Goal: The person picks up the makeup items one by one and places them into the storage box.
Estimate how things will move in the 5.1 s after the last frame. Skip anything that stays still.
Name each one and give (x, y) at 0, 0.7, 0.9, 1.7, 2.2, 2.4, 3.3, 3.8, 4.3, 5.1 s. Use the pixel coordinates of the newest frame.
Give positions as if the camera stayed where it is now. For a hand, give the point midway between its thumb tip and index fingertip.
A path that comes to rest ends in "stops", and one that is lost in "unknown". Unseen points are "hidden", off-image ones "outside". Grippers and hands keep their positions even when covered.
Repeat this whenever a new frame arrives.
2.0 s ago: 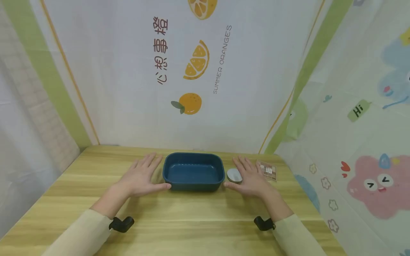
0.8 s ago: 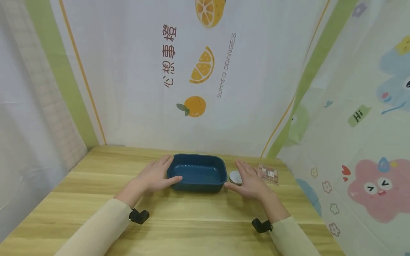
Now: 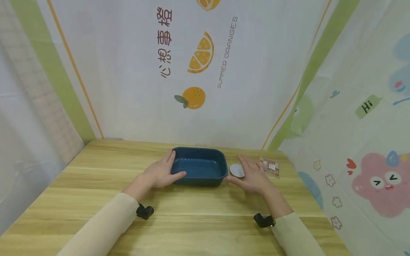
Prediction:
small white round jar: hidden hidden hidden (249, 187) (249, 187) (250, 184) (251, 184) (250, 184) (248, 180) (243, 167)
right hand: (230, 166) (232, 164) (234, 163) (237, 163) (244, 174) (245, 182) (247, 186) (247, 186) (244, 181) (239, 167)

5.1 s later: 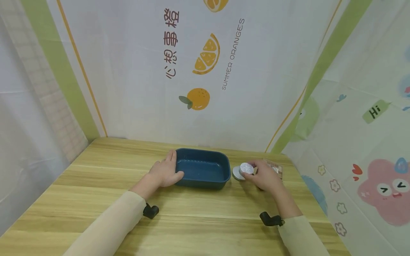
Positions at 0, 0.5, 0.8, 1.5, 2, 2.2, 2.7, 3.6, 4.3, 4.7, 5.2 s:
small white round jar: (247, 169) (240, 162) (233, 162) (224, 163) (218, 165) (217, 164) (214, 167) stops
right hand: (242, 170) (235, 163) (228, 163) (220, 164) (215, 165) (213, 165) (210, 167) (210, 168) (210, 169) (210, 168) (213, 164)

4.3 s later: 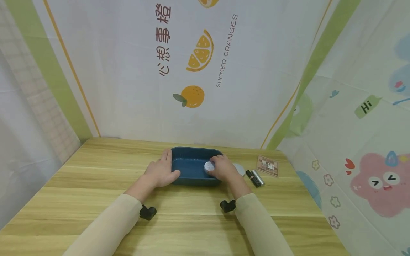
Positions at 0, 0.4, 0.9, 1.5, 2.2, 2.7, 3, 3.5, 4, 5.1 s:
silver cosmetic tube: (258, 177) (258, 177) (258, 177) (257, 177) (257, 176) (258, 176) (259, 176) (256, 166) (240, 159) (214, 161)
right hand: (206, 167) (206, 166) (208, 162) (237, 157) (257, 177) (260, 181) (261, 182) (256, 174) (240, 165) (216, 165)

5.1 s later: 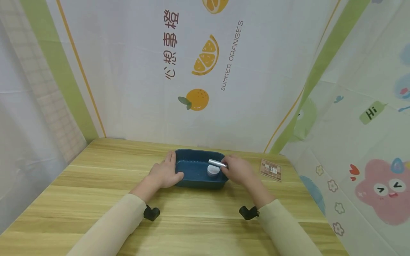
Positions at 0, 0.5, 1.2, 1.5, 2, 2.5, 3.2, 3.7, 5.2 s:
silver cosmetic tube: (218, 164) (212, 172) (211, 177) hidden hidden hidden hidden hidden hidden
right hand: (219, 168) (212, 171) (213, 173) (213, 173) (218, 169) (226, 165) (244, 169) (253, 180) (257, 188)

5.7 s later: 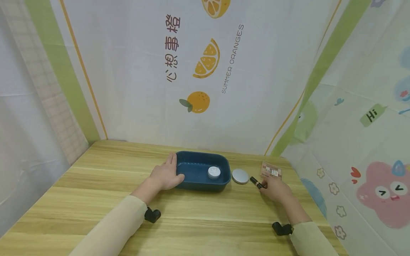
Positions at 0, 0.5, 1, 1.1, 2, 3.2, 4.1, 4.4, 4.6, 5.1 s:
black lipstick with gold band: (257, 183) (258, 177) (250, 168) (247, 168) (228, 163) (212, 176) (214, 178) stops
right hand: (259, 190) (259, 185) (251, 176) (249, 175) (228, 169) (212, 175) (214, 176) (215, 176) (216, 175) (218, 173)

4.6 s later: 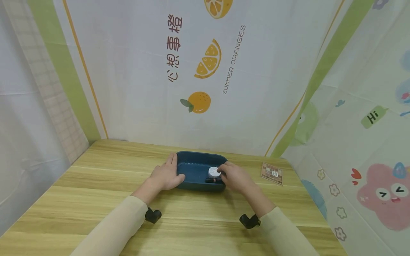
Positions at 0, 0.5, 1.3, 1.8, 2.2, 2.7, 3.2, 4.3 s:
right hand: (216, 175) (219, 173) (232, 169) (237, 173) (239, 177) (239, 179) stops

